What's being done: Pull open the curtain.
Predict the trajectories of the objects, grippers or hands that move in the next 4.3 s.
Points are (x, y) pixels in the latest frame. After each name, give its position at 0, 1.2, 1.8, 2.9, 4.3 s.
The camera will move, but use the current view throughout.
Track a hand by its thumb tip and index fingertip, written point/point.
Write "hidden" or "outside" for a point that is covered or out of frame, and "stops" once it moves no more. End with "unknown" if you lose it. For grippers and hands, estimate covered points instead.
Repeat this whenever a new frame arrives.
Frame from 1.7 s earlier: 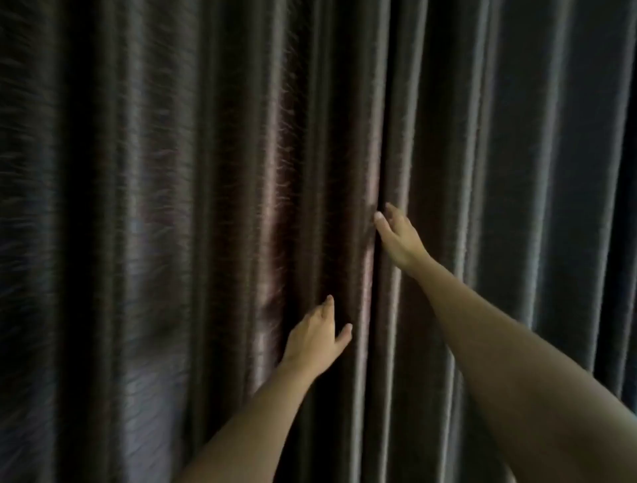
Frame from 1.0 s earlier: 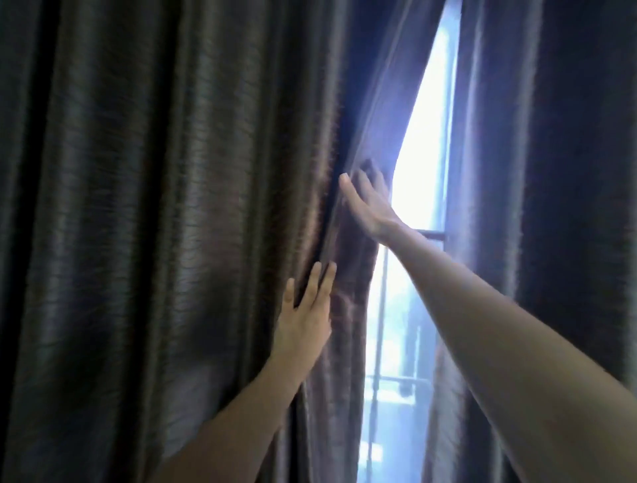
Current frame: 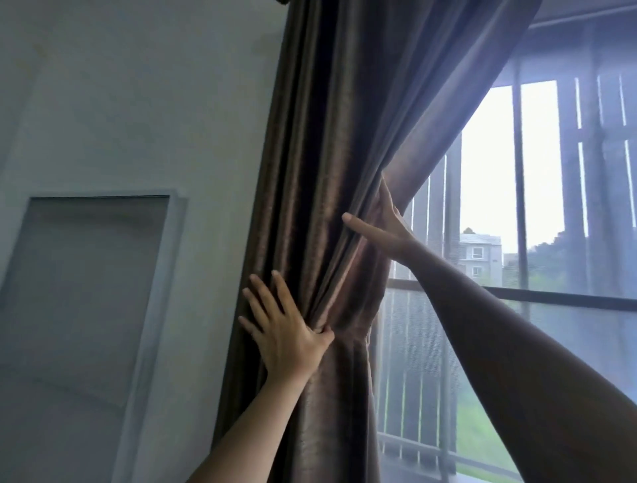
brown curtain panel: (333, 219) (295, 195) (303, 190) (426, 357) hidden
left hand: (330, 328)/(268, 272) (261, 208)/(279, 226) (287, 193)/(299, 195) outside/(563, 304) outside
right hand: (337, 215)/(374, 168) (328, 147)/(341, 154) (311, 155)/(314, 130) outside outside

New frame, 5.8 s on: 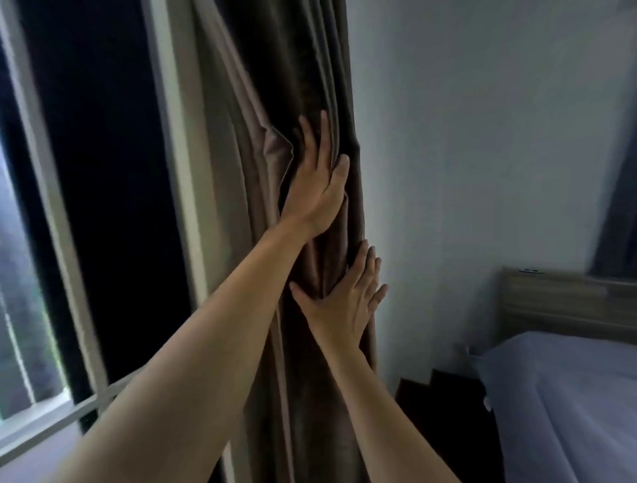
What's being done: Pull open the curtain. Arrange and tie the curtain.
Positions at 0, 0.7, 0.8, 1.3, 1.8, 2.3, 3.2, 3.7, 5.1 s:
brown curtain panel: (304, 239) (336, 209) (331, 199) (327, 210) (368, 284) (340, 355) (261, 356) (299, 414) (310, 434)
left hand: (345, 149)/(317, 106) (371, 154)/(350, 126) (374, 161)/(347, 129) (376, 214)/(333, 176) (347, 311)/(290, 272) (282, 432)/(293, 422) (205, 388)/(160, 362) outside/(257, 456) outside/(181, 470)
right hand: (290, 274)/(365, 234) (334, 242)/(384, 210) (333, 253)/(380, 214) (373, 293)/(377, 230) (391, 403)/(336, 312) (330, 411)/(284, 326) (276, 328)/(245, 275) (317, 481)/(288, 452) outside/(264, 457)

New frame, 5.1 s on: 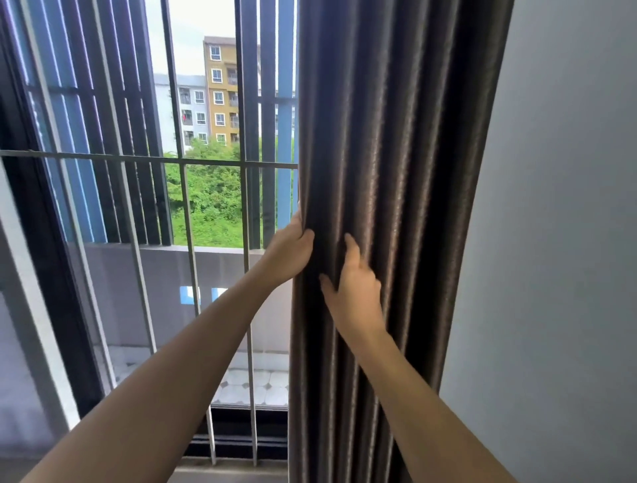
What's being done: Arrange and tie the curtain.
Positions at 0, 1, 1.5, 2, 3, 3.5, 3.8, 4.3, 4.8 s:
brown curtain panel: (378, 229) (390, 219) (391, 213) (403, 220) (403, 201) (397, 201) (397, 203) (402, 206) (398, 217)
left hand: (307, 233)/(315, 211) (330, 243)/(332, 254) (330, 244)/(327, 254) (362, 244)/(368, 247) (349, 244)/(354, 246) (346, 243)/(339, 261) (343, 242)/(337, 259) (357, 245)/(363, 251) (353, 245)/(355, 243)
right hand: (327, 272)/(351, 232) (353, 264)/(384, 232) (346, 294)/(352, 256) (331, 316)/(330, 278) (349, 309)/(340, 294) (364, 283)/(367, 259) (381, 250)/(421, 210) (357, 311)/(352, 283) (366, 329)/(359, 294)

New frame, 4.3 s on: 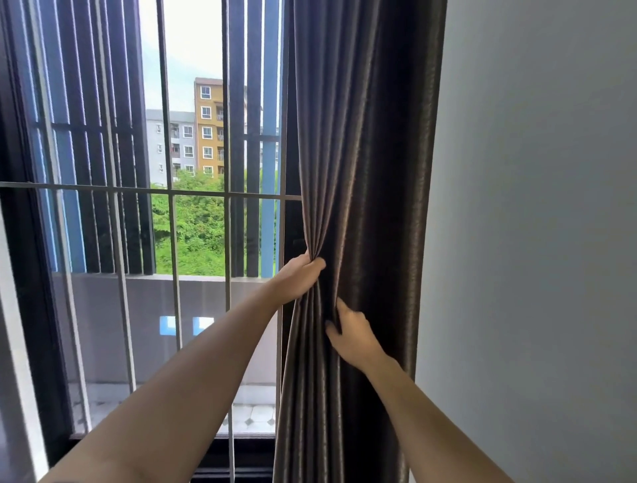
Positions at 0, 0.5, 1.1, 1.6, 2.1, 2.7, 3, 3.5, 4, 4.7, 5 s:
brown curtain panel: (363, 229) (361, 239) (340, 239) (345, 242) (348, 233) (342, 239) (343, 242) (340, 245) (339, 246) (344, 241) (347, 237)
left hand: (325, 263)/(331, 269) (323, 263)/(326, 263) (333, 264)/(334, 256) (368, 273)/(347, 253) (332, 288)/(332, 276) (324, 281)/(336, 274) (327, 285)/(342, 277) (323, 283)/(334, 276) (323, 270)/(310, 272) (336, 277)/(334, 274) (361, 270)/(346, 263)
right hand: (327, 323)/(324, 298) (335, 339)/(329, 308) (354, 329)/(339, 291) (332, 354)/(319, 313) (373, 255)/(367, 252) (368, 247)/(346, 252) (369, 247)/(342, 254) (366, 248)/(345, 255) (365, 266)/(342, 273) (334, 292)/(331, 288) (297, 318)/(325, 289)

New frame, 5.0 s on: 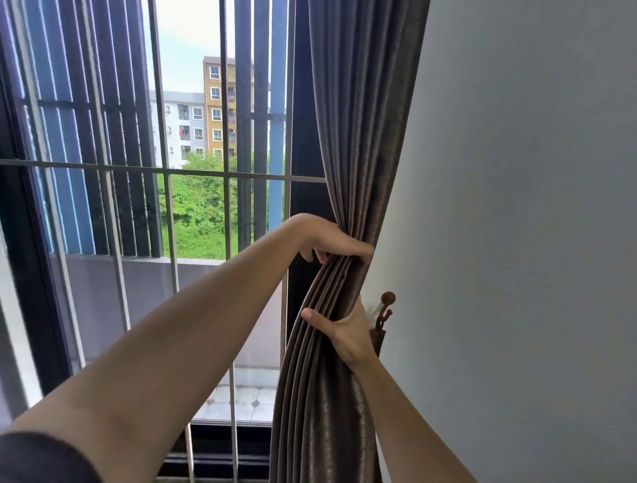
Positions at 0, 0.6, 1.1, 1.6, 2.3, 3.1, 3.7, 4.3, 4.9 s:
brown curtain panel: (358, 224) (368, 228) (406, 250) (457, 262) (420, 247) (359, 234) (358, 241) (359, 227) (353, 232)
brown fabric tieback strap: (377, 344) (377, 344) (374, 377) (372, 402) (309, 353) (295, 332) (300, 376) (367, 385) (388, 349)
left hand: (373, 262)/(357, 253) (391, 260)/(368, 245) (370, 225)/(378, 241) (375, 335)/(364, 329) (341, 320)/(328, 330) (325, 298)/(315, 300) (341, 318)/(331, 323) (361, 328)/(363, 326) (382, 306)/(351, 305)
right hand: (301, 313)/(332, 281) (304, 305)/(330, 280) (378, 323)/(386, 307) (433, 310)/(444, 301) (396, 310)/(401, 297) (336, 305)/(348, 287) (330, 294)/(354, 269) (332, 258)/(353, 229) (326, 248)/(359, 225)

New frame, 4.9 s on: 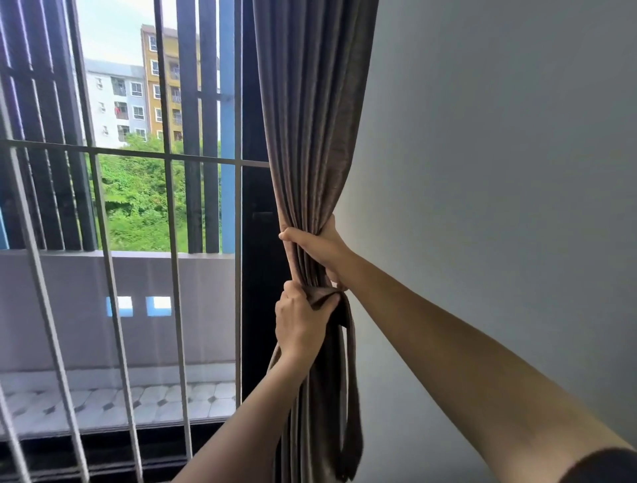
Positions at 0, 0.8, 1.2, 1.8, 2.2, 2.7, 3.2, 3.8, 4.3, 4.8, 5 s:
brown curtain panel: (309, 219) (302, 217) (304, 232) (314, 226) (324, 218) (330, 224) (323, 223) (329, 223) (317, 234) stops
brown fabric tieback strap: (343, 334) (349, 343) (341, 339) (331, 303) (318, 304) (321, 305) (316, 306) (311, 309) (289, 311) (287, 302) (294, 305)
left hand: (337, 292)/(307, 293) (318, 282)/(298, 289) (319, 282)/(301, 290) (330, 288)/(309, 289) (305, 292)/(317, 288) (310, 294)/(328, 296) (307, 292)/(288, 268) (301, 296)/(292, 300) (288, 292)/(276, 304) (284, 285)/(266, 300) (300, 290)/(281, 304)
right hand: (280, 236)/(315, 211) (277, 241)/(307, 215) (332, 322)/(332, 304) (321, 283)/(317, 282) (310, 314)/(315, 282) (308, 316)/(315, 282) (302, 314)/(304, 284) (307, 312)/(307, 288) (296, 301)/(314, 266) (299, 289)/(323, 252) (298, 292)/(321, 266)

